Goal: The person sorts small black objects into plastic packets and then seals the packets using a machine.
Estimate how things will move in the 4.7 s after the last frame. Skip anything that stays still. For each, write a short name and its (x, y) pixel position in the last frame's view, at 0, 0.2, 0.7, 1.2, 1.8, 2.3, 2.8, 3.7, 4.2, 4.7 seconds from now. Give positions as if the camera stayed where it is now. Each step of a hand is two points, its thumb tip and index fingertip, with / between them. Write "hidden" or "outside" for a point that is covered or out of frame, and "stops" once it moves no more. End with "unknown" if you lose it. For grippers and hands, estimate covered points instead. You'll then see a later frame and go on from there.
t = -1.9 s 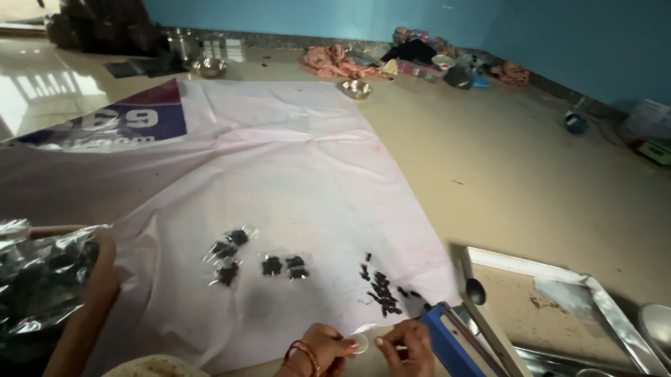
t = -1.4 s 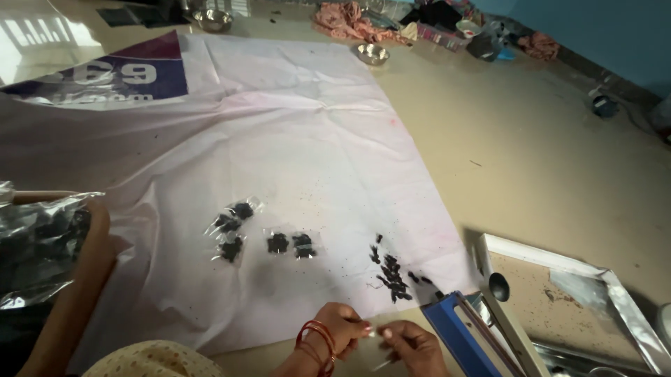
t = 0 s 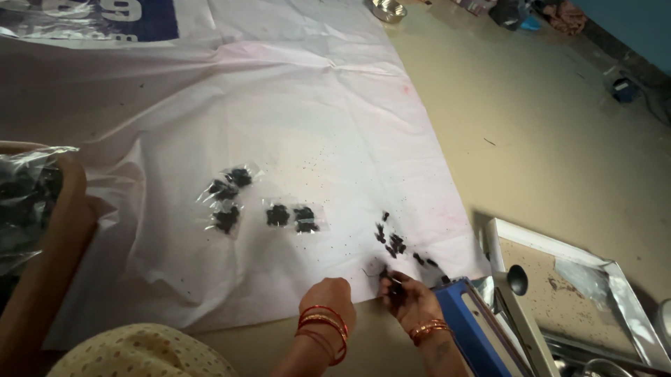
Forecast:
handful of small black pieces: (394, 289) (391, 288) (386, 292) (384, 287) (404, 292) (357, 310) (357, 312) hidden hidden hidden
few small black pieces: hidden hidden hidden hidden (390, 280) (390, 280) (390, 280) (402, 290) (406, 296) (387, 268)
right hand: (406, 284)/(393, 276) (410, 279)/(385, 273) (405, 278)/(381, 275) (391, 294)/(377, 274) (403, 283)/(398, 278) (360, 320)/(354, 303) (364, 311)/(361, 300) (414, 289)/(403, 281) (408, 279)/(408, 281) (382, 269)/(386, 261)

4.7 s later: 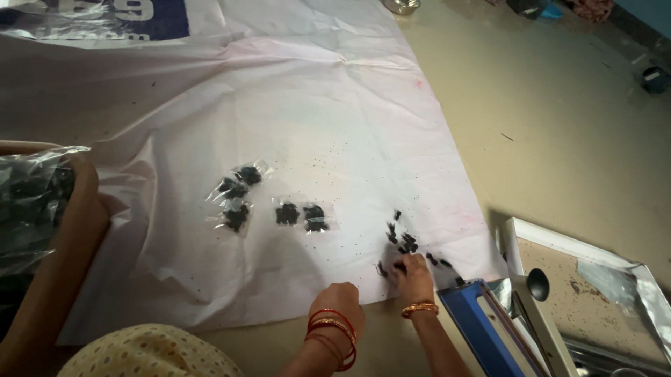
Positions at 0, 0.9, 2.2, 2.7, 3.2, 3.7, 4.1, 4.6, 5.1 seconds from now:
small clear plastic packet: hidden hidden hidden hidden hidden hidden (403, 324) (420, 312) (432, 315)
few small black pieces: (401, 267) (411, 276) hidden hidden hidden hidden hidden hidden hidden
pinch of small black pieces: (409, 243) (409, 243) (408, 240) (400, 252) (376, 286) hidden hidden hidden hidden
right hand: (396, 268)/(400, 260) (426, 273)/(408, 259) (398, 253)/(402, 243) (398, 265)/(398, 258) (384, 290)/(383, 282) (379, 317)/(385, 314) (410, 322)/(422, 318) (439, 325)/(442, 314) (453, 330)/(449, 318)

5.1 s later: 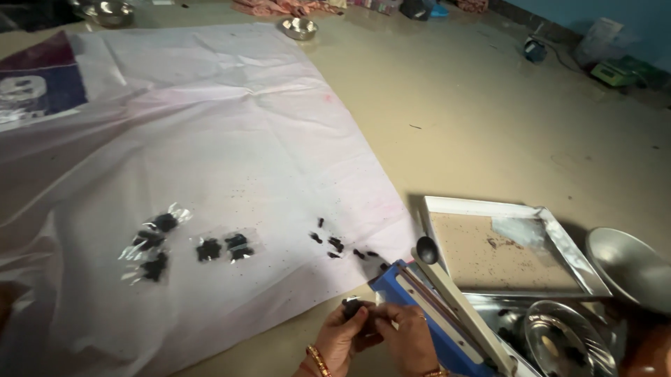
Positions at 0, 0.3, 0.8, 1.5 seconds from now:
small clear plastic packet: (358, 311) (367, 315) (381, 304) (388, 304)
left hand: (362, 309)/(371, 307) (373, 320)/(376, 317) (384, 309)/(386, 309) (392, 312)/(399, 308)
right hand: (377, 319)/(372, 309) (388, 322)/(381, 313) (430, 298)/(427, 292) (400, 317)/(407, 304)

